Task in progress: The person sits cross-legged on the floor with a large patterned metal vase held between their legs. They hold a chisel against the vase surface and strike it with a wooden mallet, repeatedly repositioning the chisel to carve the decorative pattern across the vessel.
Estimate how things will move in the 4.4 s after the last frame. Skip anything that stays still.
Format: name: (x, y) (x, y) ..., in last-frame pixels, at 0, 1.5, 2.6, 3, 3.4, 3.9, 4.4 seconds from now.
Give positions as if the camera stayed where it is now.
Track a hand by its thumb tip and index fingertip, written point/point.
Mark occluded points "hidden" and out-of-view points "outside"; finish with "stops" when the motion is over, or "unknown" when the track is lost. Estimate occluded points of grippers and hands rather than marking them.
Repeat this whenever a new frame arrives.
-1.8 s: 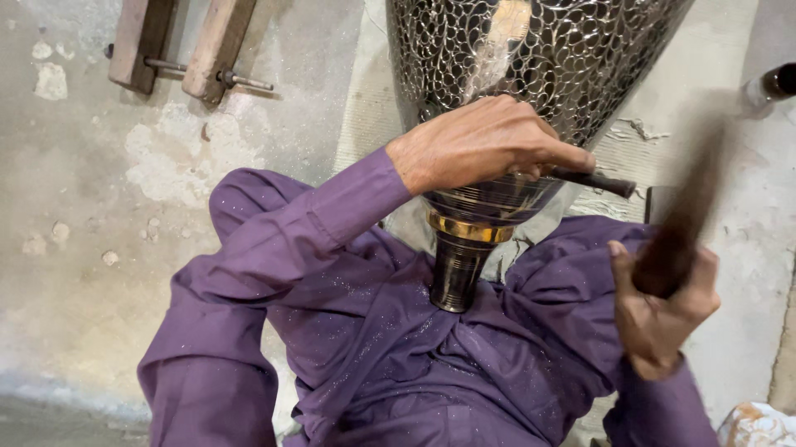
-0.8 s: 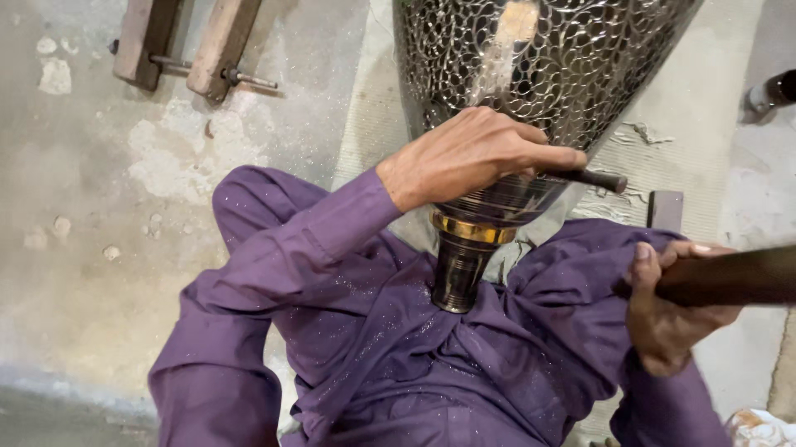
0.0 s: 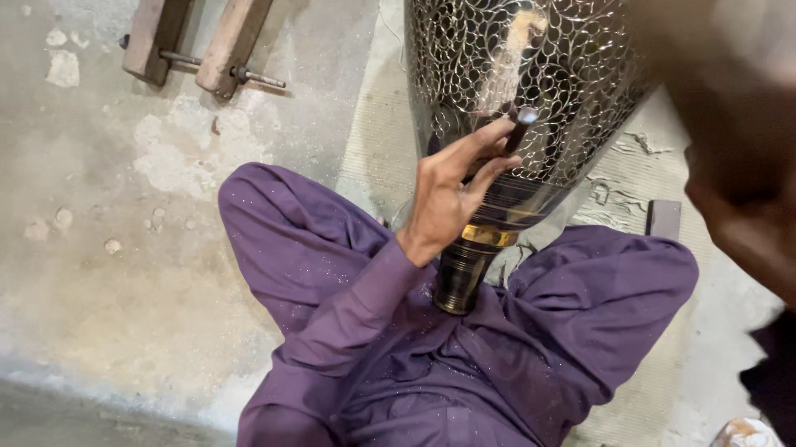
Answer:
dark metal chisel: (515, 138) (570, 167) (518, 112) (531, 118) (509, 123) (491, 142) (495, 137)
flat wooden mallet: (709, 68) (749, 204) (688, 122) (785, 25) (565, 59) (488, 99) (510, 77)
left hand: (510, 163)/(510, 120) (532, 180)/(575, 151) (520, 140)/(518, 89) (520, 139)/(532, 93) (516, 143)/(506, 104) (512, 149)/(491, 125) (514, 146)/(489, 116)
right hand: (706, 140)/(698, 84) (690, 221)/(727, 194) (714, 199)/(751, 135) (761, 112)/(768, 37) (712, 82)/(667, 6) (670, 87)/(592, 36) (693, 68)/(629, 12)

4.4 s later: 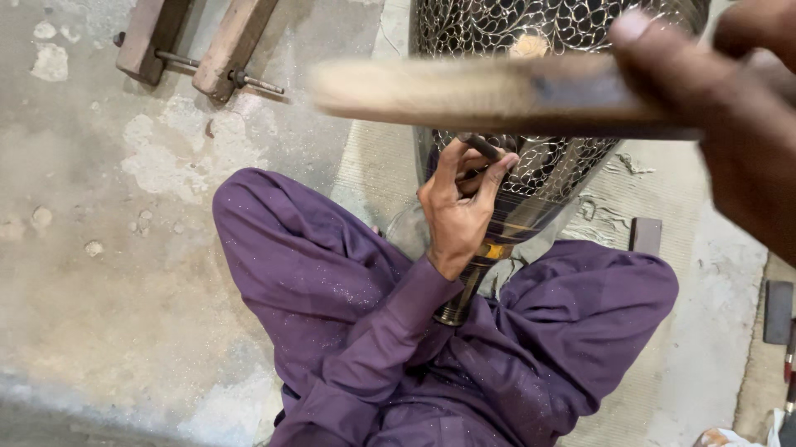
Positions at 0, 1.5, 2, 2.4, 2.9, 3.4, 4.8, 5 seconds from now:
dark metal chisel: (490, 151) (571, 167) (555, 140) (516, 117) (527, 125) (506, 133) (539, 121) (559, 126)
flat wooden mallet: (510, 96) (751, 231) (751, 187) (687, 104) (726, 39) (649, 51) (644, 82) (712, 71)
left hand: (508, 161)/(485, 131) (535, 179)/(585, 152) (523, 163)/(555, 125) (517, 143)/(514, 92) (523, 149)/(531, 97) (519, 147)/(510, 106) (533, 134)/(542, 89) (543, 149)/(572, 106)
right hand: (680, 97)/(626, 42) (704, 230)/(714, 221) (716, 217)/(729, 145) (720, 178)/(738, 107) (733, 119)/(726, 38) (726, 106)/(693, 33) (752, 98)/(734, 60) (752, 136)/(748, 104)

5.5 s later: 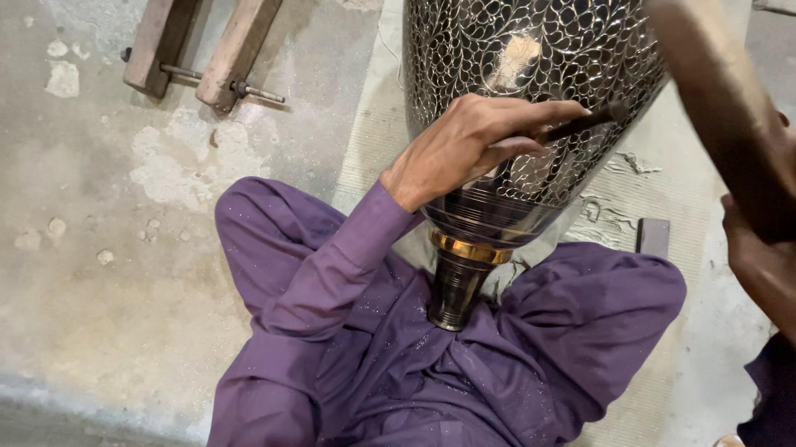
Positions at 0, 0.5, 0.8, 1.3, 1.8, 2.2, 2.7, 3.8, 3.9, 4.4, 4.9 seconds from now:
dark metal chisel: (572, 127) (579, 133) (569, 121) (532, 110) (514, 116) (509, 122) (536, 120) (589, 163) (589, 170) (595, 129) (595, 127)
flat wooden mallet: (728, 118) (726, 127) (736, 96) (757, 30) (675, 39) (592, 74) (593, 73) (738, 236) (713, 203) (687, 147) (763, 243)
left hand: (544, 155)/(584, 110) (550, 155)/(590, 119) (542, 144)/(571, 101) (526, 131)/(530, 88) (525, 141)/(511, 94) (524, 140)/(509, 100) (532, 134)/(541, 96) (545, 150)/(611, 142) (549, 151)/(606, 154) (557, 145)/(609, 111) (555, 151)/(607, 105)
right hand: (727, 199)/(737, 187) (760, 193)/(765, 153) (757, 157)/(761, 103) (722, 86)/(725, 23) (721, 83)/(728, 16) (710, 82)/(720, 14) (714, 99)/(729, 32) (674, 242)/(708, 222) (675, 248)/(723, 230) (661, 239)/(701, 229) (716, 232)/(724, 230)

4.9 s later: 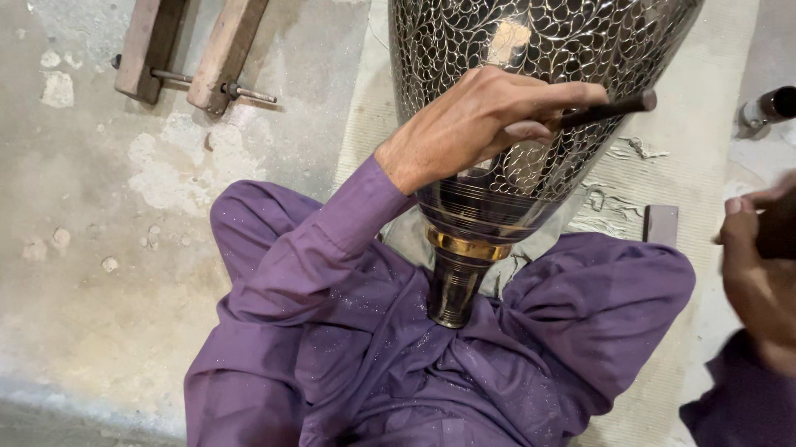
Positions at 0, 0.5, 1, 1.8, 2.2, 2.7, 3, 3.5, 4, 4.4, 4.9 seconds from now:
dark metal chisel: (595, 113) (581, 96) (533, 94) (537, 92) (578, 101) (510, 73) (496, 88) (494, 99) (510, 89) (545, 89) (582, 123)
flat wooden mallet: (779, 226) (792, 186) (782, 49) (757, 33) (694, 74) (715, 106) (665, 91) (619, 12) (647, 14) (758, 40) (777, 197)
left hand: (555, 140)/(606, 90) (543, 128)/(579, 74) (534, 125)/(530, 69) (528, 122)/(534, 71) (547, 135)/(579, 80) (512, 114)/(511, 55) (507, 111)/(491, 65) (514, 122)/(490, 76) (519, 110)/(512, 62) (530, 111)/(549, 62) (546, 141)/(595, 109)
right hand: (728, 216)/(737, 214) (750, 173)/(762, 144) (732, 93)/(737, 47) (736, 67)/(731, 6) (743, 157)/(757, 100) (696, 198)/(756, 132) (726, 171)/(735, 83) (734, 57)/outside (737, 65)/outside (758, 99)/(748, 10) (714, 210)/(750, 168)

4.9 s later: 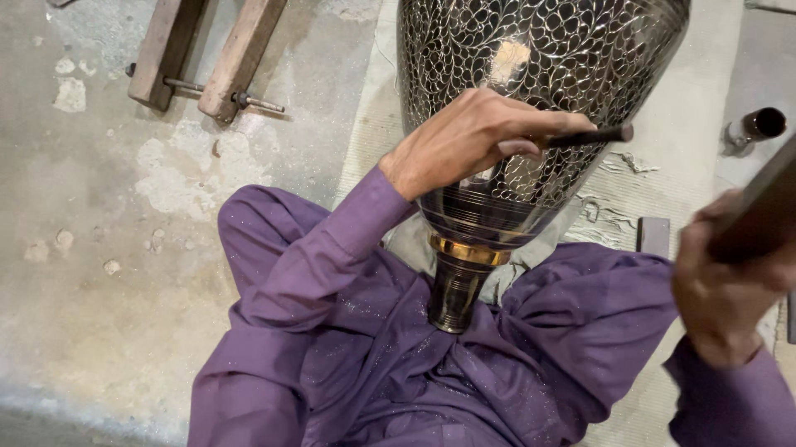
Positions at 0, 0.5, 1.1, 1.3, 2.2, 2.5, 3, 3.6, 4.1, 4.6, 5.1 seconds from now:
dark metal chisel: (577, 138) (526, 93) (509, 94) (509, 92) (507, 106) (511, 102) (510, 106) (520, 115) (538, 126) (512, 85) (546, 105)
flat wooden mallet: (761, 211) (727, 133) (777, 4) (603, 18) (570, 49) (582, 36) (585, 39) (701, 39) (731, 70) (679, 87) (664, 83)
left hand: (543, 155)/(590, 125) (519, 120)/(534, 78) (515, 115)/(509, 65) (514, 116)/(507, 66) (515, 118)/(505, 70) (516, 122)/(509, 74) (515, 128)/(508, 75) (517, 139)/(518, 92) (519, 147)/(538, 101) (515, 111)/(523, 58) (527, 133)/(559, 79)
right hand: (702, 223)/(735, 183) (694, 227)/(736, 182) (738, 77)/outside (726, 65)/outside (705, 62)/(688, 3) (708, 61)/(694, 2) (697, 79)/outside (709, 89)/(691, 25) (729, 151)/(747, 87) (740, 188)/(770, 116) (708, 144)/(724, 143)

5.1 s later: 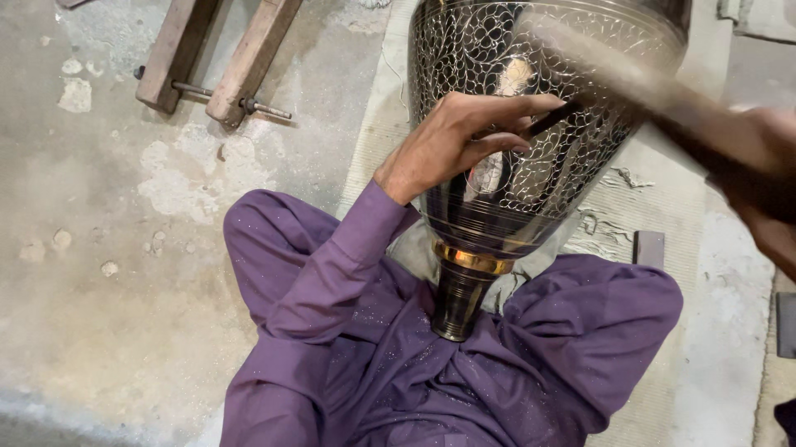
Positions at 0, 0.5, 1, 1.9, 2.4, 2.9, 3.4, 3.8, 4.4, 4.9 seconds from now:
dark metal chisel: (550, 119) (527, 116) (501, 121) (524, 104) (526, 105) (532, 108) (537, 114) (561, 131) (561, 147) (518, 124)
flat wooden mallet: (659, 102) (599, 75) (557, 77) (752, 46) (733, 59) (757, 68) (754, 87) (670, 110) (642, 149) (604, 95)
left hand: (530, 146)/(564, 95) (525, 130)/(538, 83) (516, 136)/(500, 95) (529, 126)/(530, 74) (523, 131)/(524, 87) (520, 139)/(530, 92) (521, 139)/(541, 90) (533, 153)/(569, 114) (532, 159)/(569, 132) (511, 143)/(517, 101)
right hand: (701, 162)/(717, 161) (701, 130)/(705, 83) (675, 88)/(642, 16) (716, 96)/(701, 58) (687, 106)/(691, 67) (677, 114)/(692, 82) (699, 158)/(720, 123) (683, 203)/(734, 163) (673, 234)/(721, 207) (707, 149)/(715, 107)

